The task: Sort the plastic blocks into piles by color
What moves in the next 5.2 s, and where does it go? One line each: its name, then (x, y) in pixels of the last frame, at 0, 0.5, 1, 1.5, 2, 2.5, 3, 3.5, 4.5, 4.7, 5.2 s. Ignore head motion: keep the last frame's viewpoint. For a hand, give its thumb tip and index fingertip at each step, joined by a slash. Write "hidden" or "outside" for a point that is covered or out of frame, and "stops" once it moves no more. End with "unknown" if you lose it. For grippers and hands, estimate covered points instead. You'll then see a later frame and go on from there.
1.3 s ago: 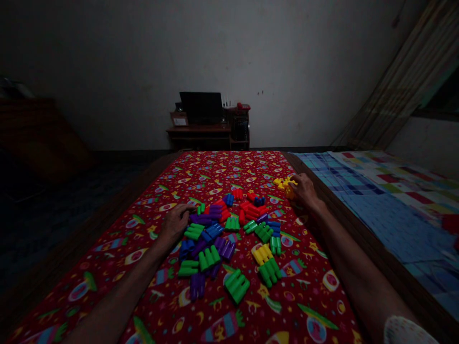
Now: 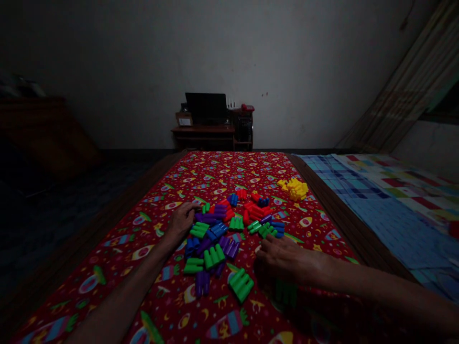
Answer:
yellow plastic block: hidden (255, 245) (270, 202) (280, 172) hidden hidden hidden hidden hidden hidden hidden
green three-prong block: (286, 291) (286, 291) (286, 291) (286, 291) (286, 291) (286, 291) (286, 291) (266, 250) (245, 257) stops
right hand: (272, 266)/(258, 260) (268, 248)/(253, 242) (252, 250)/(244, 249) (284, 169)/(280, 168) (293, 177)/(293, 177) (279, 184)/(281, 188) (283, 215)/(274, 199) (264, 261)/(263, 225) (246, 184)/(241, 185) (233, 192)/(230, 192) (229, 216)/(227, 207)

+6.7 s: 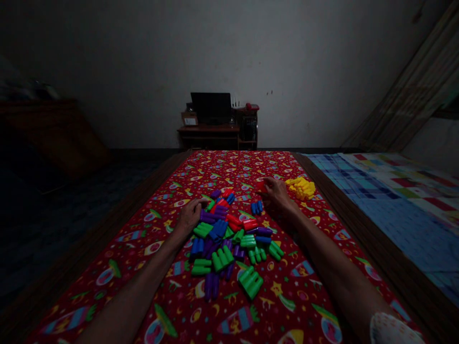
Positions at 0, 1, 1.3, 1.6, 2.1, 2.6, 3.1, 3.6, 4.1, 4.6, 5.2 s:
red plastic block: hidden hidden hidden hidden (216, 211) (216, 211) (218, 210) (222, 198) hidden hidden hidden
left hand: (200, 205)/(207, 204) (200, 205)/(207, 204) (200, 205)/(207, 203) (200, 206)/(208, 204) (200, 205)/(207, 204) (212, 207)/(216, 207) (218, 211)/(219, 205) (217, 203)/(216, 195) (208, 203)/(212, 202) (230, 219)/(232, 216) (229, 228)/(230, 220)
right hand: (265, 185)/(261, 180) (248, 185)/(245, 177) (257, 181)/(255, 178) (229, 208)/(213, 206) (240, 190)/(234, 184) (259, 184)/(258, 184) (248, 179)/(242, 177) (229, 198)/(229, 201) (262, 182)/(260, 184) (237, 205)/(236, 208) (275, 178)/(275, 180)

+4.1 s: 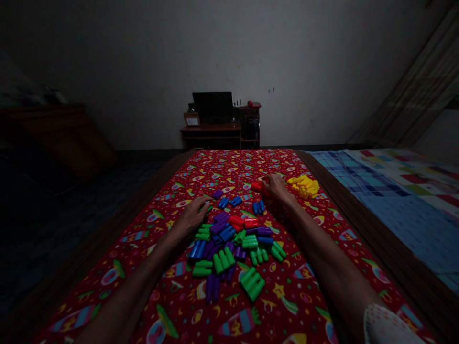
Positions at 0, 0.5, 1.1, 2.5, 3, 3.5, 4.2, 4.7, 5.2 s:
red plastic block: (237, 222) (237, 222) (237, 222) (258, 187) hidden hidden hidden hidden hidden
left hand: (209, 204)/(213, 202) (231, 220)/(233, 217) (230, 228)/(232, 221) (227, 226)/(227, 222) (224, 223)/(226, 219) (231, 211)/(231, 212) (238, 214)/(235, 220) (231, 215)/(233, 207) (247, 226)/(250, 219)
right hand: (263, 181)/(261, 183) (239, 205)/(237, 208) (277, 177)/(277, 179) (261, 188)/(255, 186) (232, 214)/(227, 217) (251, 193)/(244, 190) (247, 199)/(238, 200) (280, 187)/(273, 185) (264, 192)/(258, 194)

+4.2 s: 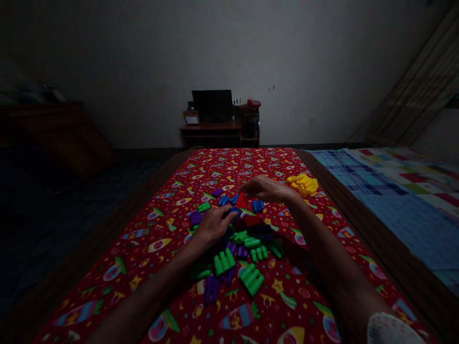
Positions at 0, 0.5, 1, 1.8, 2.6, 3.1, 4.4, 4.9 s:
green three-prong block: (224, 262) (224, 262) (224, 262) (222, 258) (213, 260) stops
left hand: (238, 212)/(235, 218) (231, 213)/(233, 205) (247, 224)/(250, 217) (276, 283)/(284, 267) (227, 208)/(232, 204) (197, 201)/(201, 200) (190, 205)/(195, 203) (190, 205)/(195, 203)
right hand: (247, 197)/(238, 198) (279, 185)/(273, 184) (264, 190)/(258, 192) (276, 182)/(277, 181) (266, 174)/(266, 175) (255, 193)/(256, 195) (258, 197)/(261, 179) (256, 189)/(259, 182)

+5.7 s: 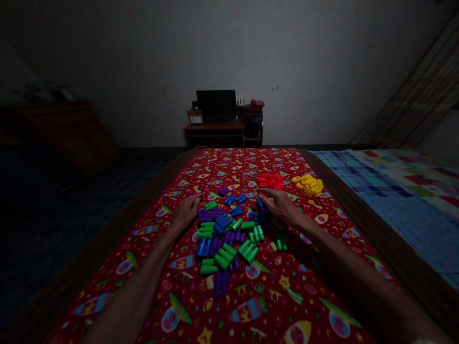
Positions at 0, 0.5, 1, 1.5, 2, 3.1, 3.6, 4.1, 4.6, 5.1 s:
purple plastic block: hidden hidden hidden hidden hidden (320, 205) (331, 213) hidden hidden hidden
purple plastic block: hidden hidden hidden hidden hidden hidden (260, 211) (318, 201) hidden hidden
purple plastic block: hidden hidden hidden hidden hidden hidden hidden hidden (243, 201) (304, 202)
left hand: (199, 200)/(203, 196) (239, 192)/(250, 200) (238, 288)/(256, 267) (216, 208)/(220, 199) (219, 207)/(222, 205) (253, 209)/(258, 201) (261, 219)/(262, 207) (230, 205)/(230, 198) (247, 210)/(246, 186) (256, 221)/(261, 215)
right hand: (259, 197)/(254, 191) (254, 212)/(246, 202) (260, 259)/(255, 231) (258, 221)/(251, 206) (259, 216)/(257, 217) (320, 198)/(318, 206) (266, 216)/(259, 212) (320, 200)/(316, 199) (289, 197)/(285, 207) (306, 198)/(304, 204)

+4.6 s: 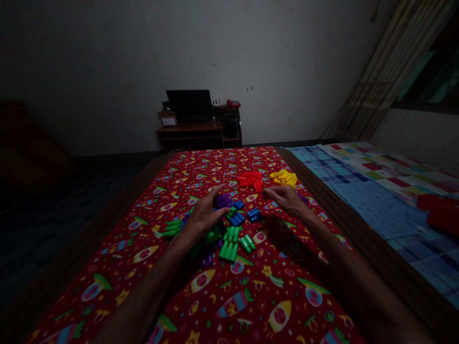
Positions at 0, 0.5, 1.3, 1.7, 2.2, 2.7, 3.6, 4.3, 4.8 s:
purple plastic block: (223, 202) (281, 196) hidden hidden hidden hidden hidden hidden hidden
purple plastic block: hidden hidden (272, 196) (295, 197) hidden hidden hidden hidden hidden
purple plastic block: hidden hidden (240, 218) (241, 218) (261, 203) (290, 198) hidden hidden hidden
purple plastic block: hidden hidden hidden hidden hidden hidden (222, 232) (238, 224) (260, 205)
left hand: (228, 210)/(225, 186) (237, 219)/(242, 213) (245, 219)/(243, 223) (245, 220)/(245, 216) (236, 214)/(238, 205) (211, 211)/(213, 205) (225, 214)/(231, 201) (238, 224)/(247, 201) (203, 223)/(207, 223)
right hand: (266, 192)/(263, 202) (282, 192)/(281, 198) (271, 194)/(270, 201) (296, 189)/(297, 189) (263, 204)/(263, 208) (293, 190)/(293, 190) (257, 209)/(258, 216) (241, 227)/(236, 224) (261, 207)/(262, 210)

